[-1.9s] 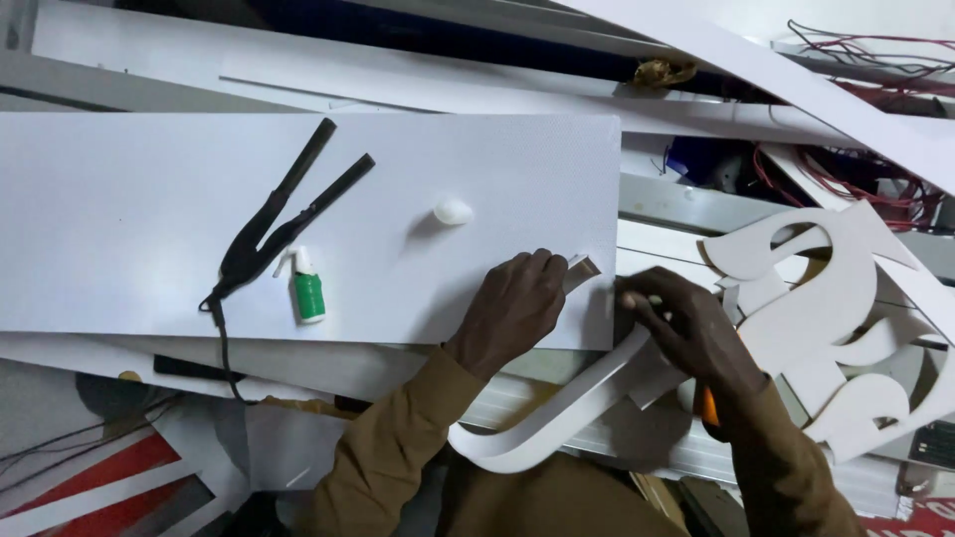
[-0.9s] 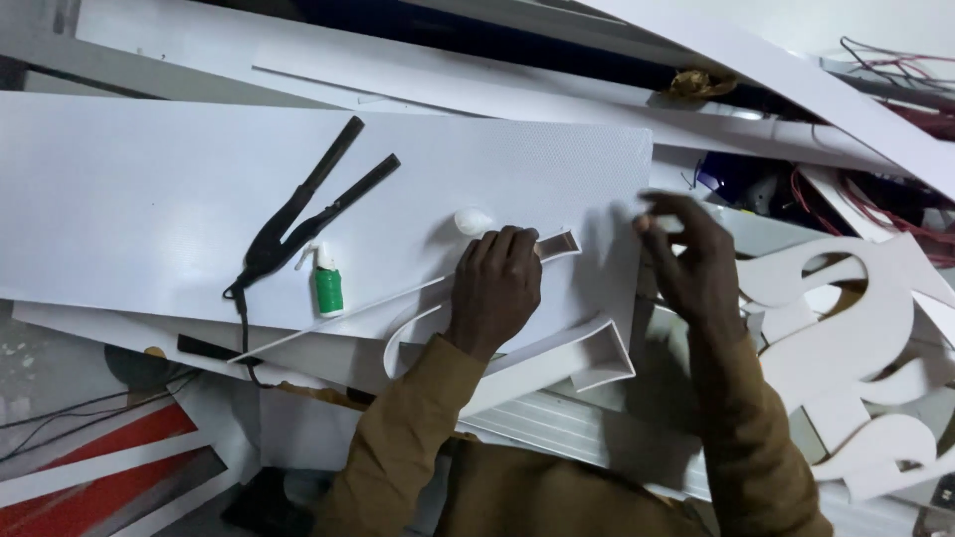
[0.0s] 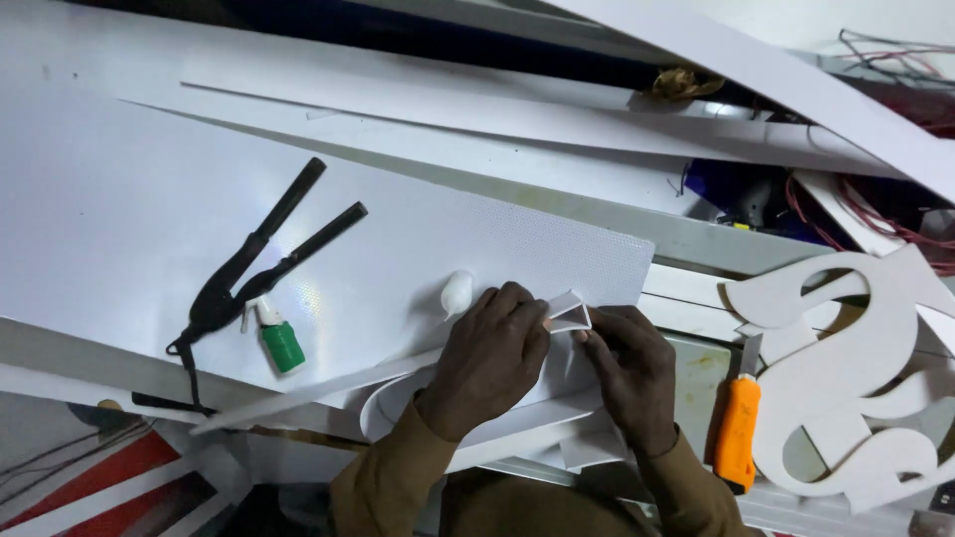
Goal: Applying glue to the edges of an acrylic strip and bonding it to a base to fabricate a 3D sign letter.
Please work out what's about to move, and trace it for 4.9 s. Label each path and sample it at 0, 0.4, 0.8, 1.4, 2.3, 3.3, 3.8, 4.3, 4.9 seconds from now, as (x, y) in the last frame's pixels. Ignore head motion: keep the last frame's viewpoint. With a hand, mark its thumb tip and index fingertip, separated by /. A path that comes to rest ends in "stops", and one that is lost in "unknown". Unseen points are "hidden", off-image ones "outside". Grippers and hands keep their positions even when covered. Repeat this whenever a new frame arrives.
white acrylic 3D letter with side strip: (549, 400) (555, 386) (557, 377) (557, 373) (539, 411) (507, 431) (525, 430) (530, 431) (529, 422)
translucent white glue bottle: (455, 292) (455, 292) (455, 292) (455, 292) (455, 292) (456, 303) (733, 398) (643, 393) (619, 367)
left hand: (541, 328)/(543, 327) (561, 330)/(541, 344) (562, 323)/(548, 339) (561, 312)/(555, 336) (562, 335)/(550, 339) (565, 355)/(554, 342) (560, 338)/(559, 335) stops
right hand: (580, 335)/(580, 316) (580, 338)/(583, 307) (575, 342)/(586, 325) (579, 344)/(591, 324) (574, 339)/(586, 317) (451, 333)/(428, 284) (683, 402)/(749, 382) (645, 402)/(649, 367) (640, 375)/(621, 350)

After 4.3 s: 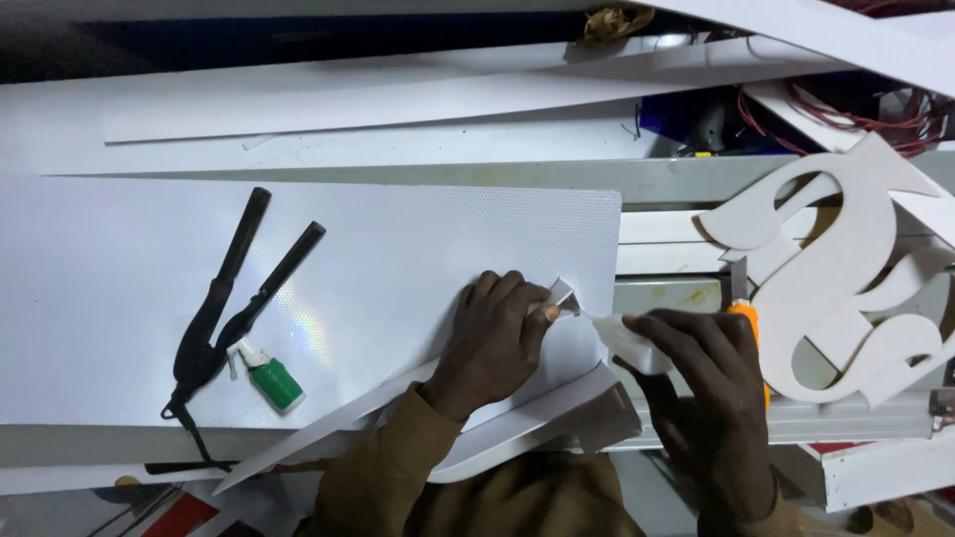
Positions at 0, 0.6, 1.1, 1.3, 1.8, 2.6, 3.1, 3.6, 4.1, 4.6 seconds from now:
white acrylic 3D letter with side strip: (534, 406) (531, 398) (527, 396) (525, 396) (528, 404) (549, 369) (566, 370) (536, 378) (536, 386) (529, 393)
translucent white glue bottle: (633, 345) (606, 324) (600, 327) (601, 324) (698, 308) (557, 232) stops
left hand: (550, 306)/(546, 303) (548, 306)/(546, 300) (547, 305)/(546, 300) (546, 305)/(546, 302) (565, 339)/(543, 299) (527, 324)/(536, 321) (531, 322)/(544, 319) (523, 325)/(522, 321) (518, 327)/(511, 331) (492, 339)/(510, 322)
right hand: (636, 354)/(632, 319) (628, 327)/(603, 308) (617, 331)/(595, 311) (611, 327)/(595, 308) (667, 322)/(722, 303) (584, 317)/(577, 282) (604, 322)/(567, 293) (602, 325)/(565, 294) (604, 327)/(565, 298) (598, 320)/(564, 304)

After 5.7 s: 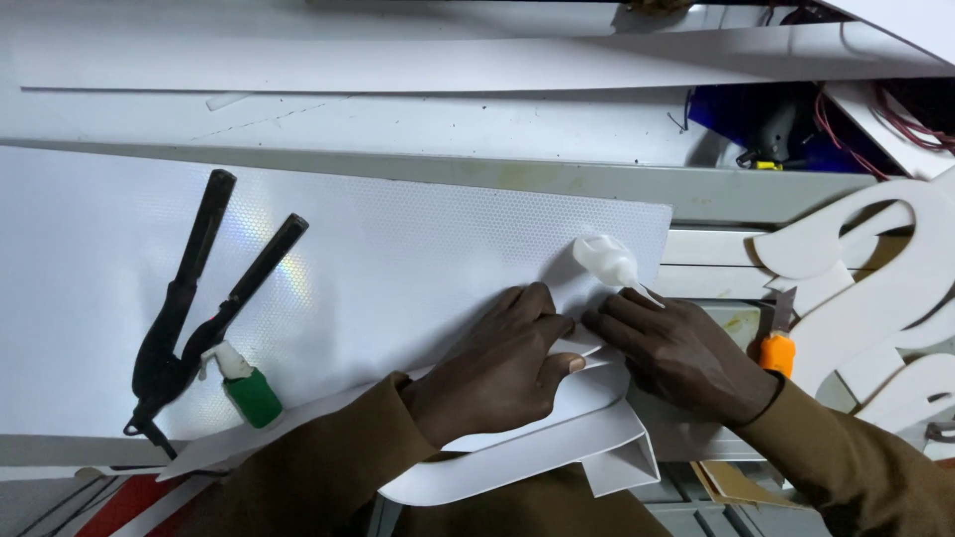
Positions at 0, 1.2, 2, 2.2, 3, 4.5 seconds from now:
white acrylic 3D letter with side strip: (560, 425) (518, 436) (528, 400) (514, 417) (523, 426) (531, 435)
green spray bottle with white nozzle: (249, 392) (249, 392) (249, 392) (237, 382) (713, 368) (720, 328)
left hand: (576, 355)/(575, 337) (581, 358)/(582, 332) (605, 310)/(594, 298) (609, 320)/(604, 300) (585, 350)/(587, 332) (594, 356)/(602, 339)
right hand: (629, 353)/(599, 335) (613, 346)/(605, 282) (377, 433)/(318, 416) (252, 425)/(256, 413) (654, 386)/(680, 368) (636, 342)/(628, 329)

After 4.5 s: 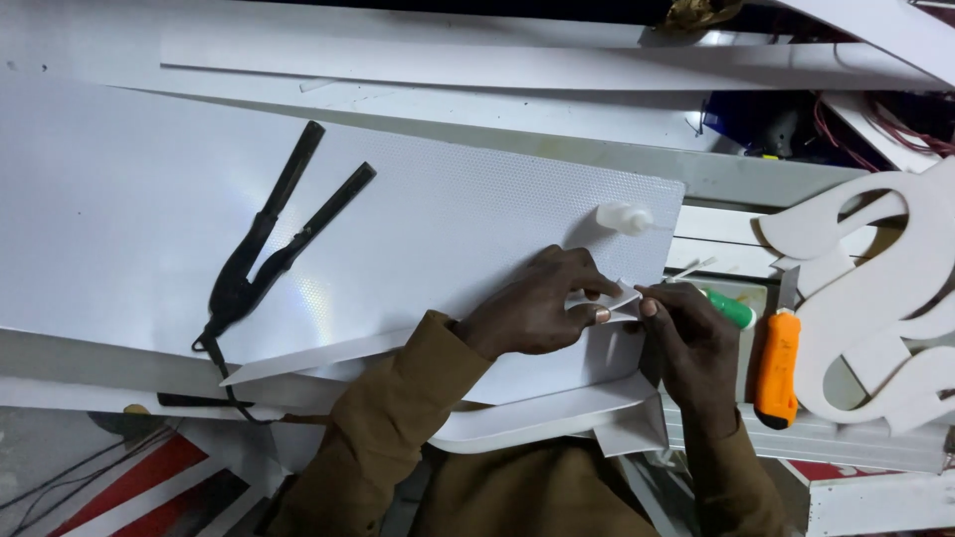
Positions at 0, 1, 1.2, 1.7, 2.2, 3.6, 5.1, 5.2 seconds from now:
white acrylic 3D letter with side strip: (545, 380) (564, 370) (562, 372) (566, 369) (576, 365) (563, 358) (582, 353) (583, 354)
left hand: (606, 308)/(614, 298) (605, 295)/(604, 320) (605, 295)/(609, 317) (595, 310)/(589, 293) (578, 312)/(563, 306) (553, 290)/(569, 296) (571, 287)/(585, 296) (558, 297)/(577, 303)

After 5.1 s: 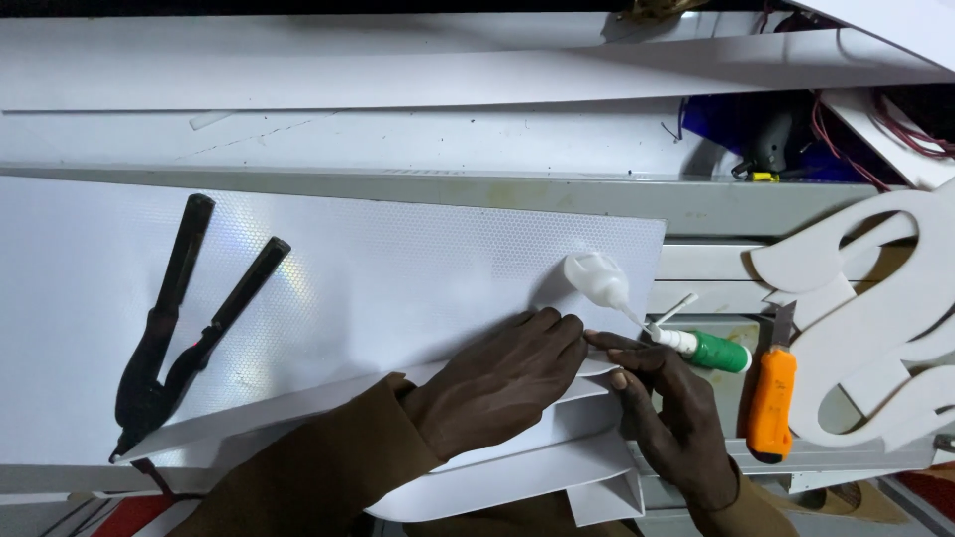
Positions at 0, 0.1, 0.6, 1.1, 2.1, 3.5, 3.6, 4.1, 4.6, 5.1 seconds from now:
white acrylic 3D letter with side strip: (560, 440) (561, 440) (557, 438) (560, 438) (534, 439) (523, 445) stops
translucent white glue bottle: (597, 279) (597, 279) (597, 279) (597, 279) (597, 279) (750, 434) (742, 462) (640, 425) (635, 418) (673, 429)
left hand: (543, 360)/(560, 367) (529, 368)/(551, 375) (542, 409)/(514, 383) (542, 399)/(519, 393) (497, 367)/(521, 371) (489, 365)/(529, 371) stops
right hand: (619, 378)/(611, 363) (620, 379)/(612, 366) (624, 380)/(618, 366) (622, 382)/(616, 365) (616, 380)/(609, 368) (718, 454)/(773, 423) (712, 472)/(765, 459) (611, 436)/(643, 419) (602, 423)/(631, 409) (641, 427)/(683, 416)

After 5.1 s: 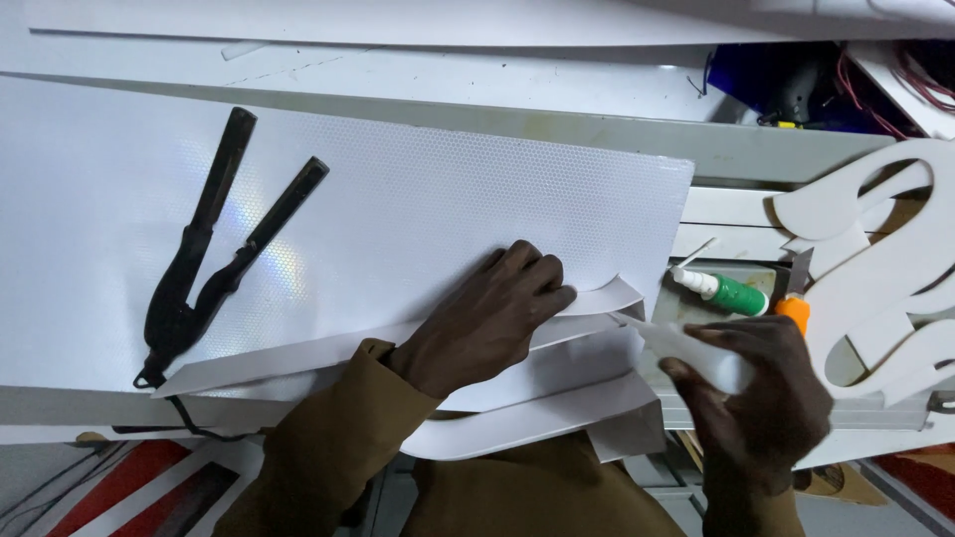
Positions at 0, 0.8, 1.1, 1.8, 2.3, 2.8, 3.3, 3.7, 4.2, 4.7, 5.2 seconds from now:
white acrylic 3D letter with side strip: (545, 376) (548, 374) (545, 373) (546, 379) (551, 372) (569, 369) (572, 371) (565, 370) (570, 371) (571, 371) (577, 365)
translucent white glue bottle: (697, 357) (597, 218) stops
green spray bottle with white nozzle: (731, 294) (731, 294) (711, 304) (689, 350) (717, 284) stops
left hand: (515, 301)/(549, 310) (524, 307)/(553, 314) (517, 304)/(554, 305) (521, 305)/(557, 307) (537, 314)/(555, 310) (562, 322)/(547, 319) (560, 325)/(543, 330) (550, 320)/(541, 315) (530, 304)/(540, 305) (547, 324)/(549, 319) (542, 313)/(553, 295)
right hand: (667, 352)/(709, 340) (653, 255)/(676, 211) (698, 321)/(706, 287) (704, 356)/(664, 344) (631, 337)/(650, 333) (627, 322)/(631, 319) (622, 321)/(621, 308) (631, 320)/(614, 308) (621, 317)/(607, 308) (627, 327)/(609, 310) (629, 325)/(608, 311)

